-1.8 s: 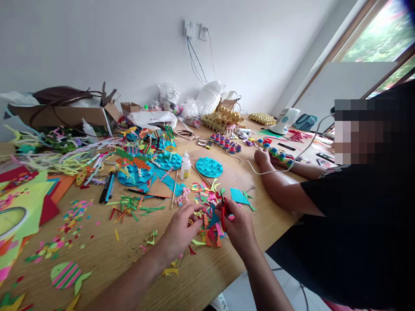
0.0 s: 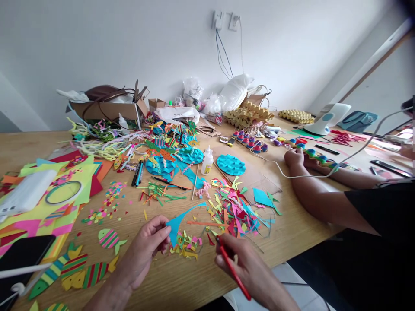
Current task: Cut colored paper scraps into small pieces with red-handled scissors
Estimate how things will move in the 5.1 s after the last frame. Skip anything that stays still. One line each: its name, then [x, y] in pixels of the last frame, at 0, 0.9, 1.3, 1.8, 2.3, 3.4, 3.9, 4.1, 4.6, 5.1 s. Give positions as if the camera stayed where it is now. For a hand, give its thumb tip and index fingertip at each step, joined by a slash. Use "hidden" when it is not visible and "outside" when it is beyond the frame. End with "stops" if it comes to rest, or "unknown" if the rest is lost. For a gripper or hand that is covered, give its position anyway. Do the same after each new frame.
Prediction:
red-handled scissors: [228, 262] [206, 263] [209, 258] [207, 267] [210, 262] [225, 249] [220, 239] [211, 231] [200, 236] [190, 255]
blue paper scrap: [176, 225] [189, 235] [187, 232] [188, 232] [195, 232] [199, 239] [185, 238] [188, 240] [181, 231] [176, 233]
left hand: [173, 228]/[169, 231] [192, 238]/[187, 243] [190, 235]/[185, 240] [190, 233]/[186, 238] [196, 231]/[192, 237] [200, 236]/[197, 239] [189, 235]/[187, 237] [194, 235]/[190, 238] [186, 228]/[184, 236] [181, 228]/[180, 235]
right hand: [214, 256]/[224, 261] [189, 253]/[198, 266] [195, 251]/[204, 263] [194, 260]/[204, 265] [195, 254]/[210, 265] [211, 240]/[218, 253] [206, 238]/[215, 243] [197, 235]/[200, 232] [186, 231]/[192, 237] [179, 251]/[191, 255]

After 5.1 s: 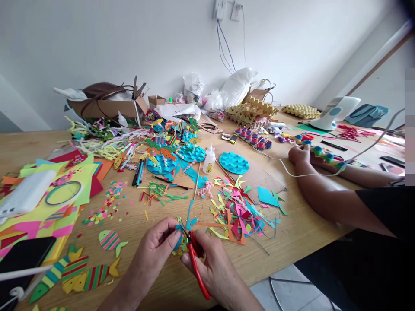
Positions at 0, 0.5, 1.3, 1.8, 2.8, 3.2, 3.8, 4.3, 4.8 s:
red-handled scissors: [193, 259] [194, 260] [196, 261] [196, 262] [195, 263] [199, 257] [195, 237] [199, 256] [195, 271]
blue paper scrap: [178, 237] [182, 239] [179, 235] [172, 236] [171, 236] [169, 237] [178, 243] [177, 231] [180, 240]
left hand: [183, 231]/[182, 239] [186, 235]/[185, 245] [179, 235]/[179, 243] [178, 235]/[179, 240] [178, 236]/[177, 239] [177, 239]/[177, 241] [179, 244]/[183, 250] [176, 234]/[176, 243] [179, 242]/[180, 251]
right hand: [181, 255]/[194, 258] [181, 256]/[198, 261] [181, 256]/[201, 263] [183, 258]/[198, 264] [180, 256]/[201, 264] [182, 255]/[196, 259] [188, 241]/[190, 243] [184, 254]/[198, 256] [180, 271]/[198, 274]

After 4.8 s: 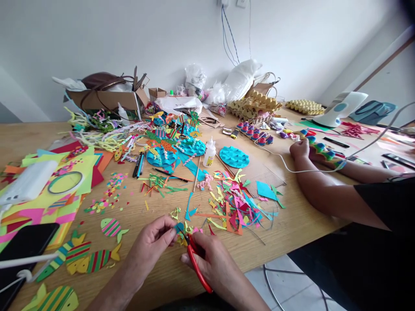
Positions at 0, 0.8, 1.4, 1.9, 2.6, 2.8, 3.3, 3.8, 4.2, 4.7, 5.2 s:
red-handled scissors: [193, 257] [178, 269] [189, 226] [190, 227] [188, 246] [188, 245] [189, 246] [195, 241] [184, 225] [191, 223] [184, 226]
blue paper scrap: [179, 228] [156, 254] [172, 226] [176, 223] [177, 218] [178, 218] [176, 219] [173, 221] [177, 230] [177, 224] [177, 227]
left hand: [178, 230]/[179, 238] [158, 245]/[158, 256] [172, 226]/[171, 229] [177, 224]/[176, 232] [177, 221]/[178, 228] [178, 221]/[179, 228] [176, 221]/[177, 225] [173, 221]/[172, 226] [176, 232]/[179, 237] [176, 224]/[176, 228] [175, 228]/[179, 234]
right hand: [178, 256]/[196, 259] [170, 275]/[182, 275] [174, 228]/[178, 228] [181, 227]/[186, 229] [175, 242]/[187, 247] [175, 242]/[191, 248] [175, 243]/[194, 250] [182, 242]/[195, 245] [181, 225]/[188, 231] [181, 226]/[184, 227] [184, 225]/[189, 229]

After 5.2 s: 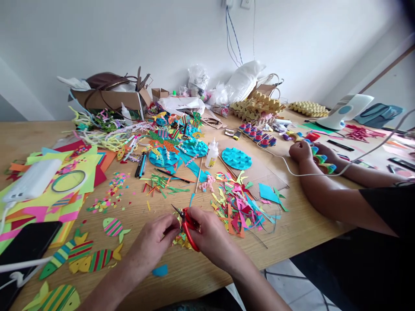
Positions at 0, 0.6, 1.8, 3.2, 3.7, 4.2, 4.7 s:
red-handled scissors: [186, 227] [194, 223] [184, 244] [187, 246] stops
blue paper scrap: [180, 228] [181, 226] [174, 217] [174, 219] [173, 222] stops
left hand: [177, 230]/[181, 236] [179, 227]/[181, 233] [174, 217]/[176, 223] [173, 222]/[175, 226] [175, 225]/[176, 231] [174, 225]/[176, 232] [172, 225]/[172, 230]
right hand: [186, 226]/[192, 231] [186, 225]/[188, 228] [174, 239]/[185, 243] [176, 242]/[194, 248] [174, 243]/[192, 248] [175, 244]/[194, 249] [177, 244]/[194, 252]

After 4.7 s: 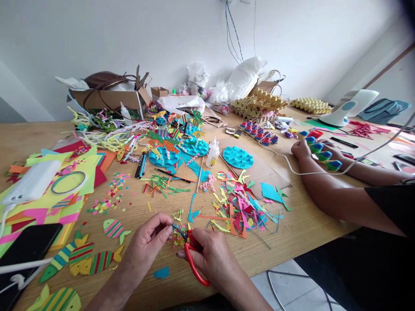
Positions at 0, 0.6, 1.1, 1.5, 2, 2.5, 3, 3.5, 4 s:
red-handled scissors: [189, 250] [190, 250] [190, 251] [192, 252] [190, 253] [194, 249] [209, 242] [214, 240] [210, 245]
blue paper scrap: [172, 225] [171, 225] [172, 226] [169, 226] [171, 229] [167, 229] [103, 203] hidden hidden
left hand: [172, 226]/[173, 232] [170, 225]/[172, 231] [171, 228]/[172, 237] [170, 226]/[170, 234] [171, 232]/[171, 238] [166, 229]/[166, 238] [101, 203]/[99, 208] [98, 202]/[107, 204] [157, 273]/[165, 269]
right hand: [178, 246]/[195, 254] [178, 245]/[194, 254] [178, 246]/[195, 256] [180, 251]/[194, 254] [179, 251]/[195, 256] [186, 245]/[198, 250] [202, 238]/[212, 246] [212, 235]/[216, 242] [208, 239]/[211, 247]

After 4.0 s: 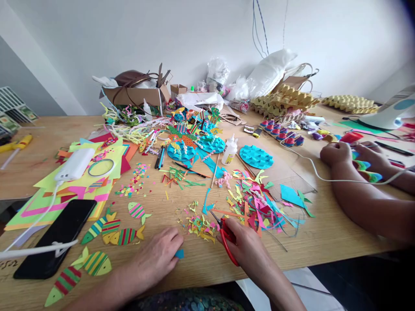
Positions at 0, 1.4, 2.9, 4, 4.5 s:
red-handled scissors: [224, 237] [217, 218] [200, 249] [192, 259] [208, 229]
small blue paper offcut: [180, 254] [202, 223] [185, 223] [175, 236] [182, 222]
left hand: [173, 254]/[180, 252] [201, 221]/[202, 223] [184, 230]/[183, 231] [177, 233]/[174, 238] [183, 221]/[178, 227]
right hand: [222, 232]/[225, 239] [207, 219]/[209, 219] [192, 251]/[205, 253] [191, 257]/[196, 259] [195, 232]/[201, 233]

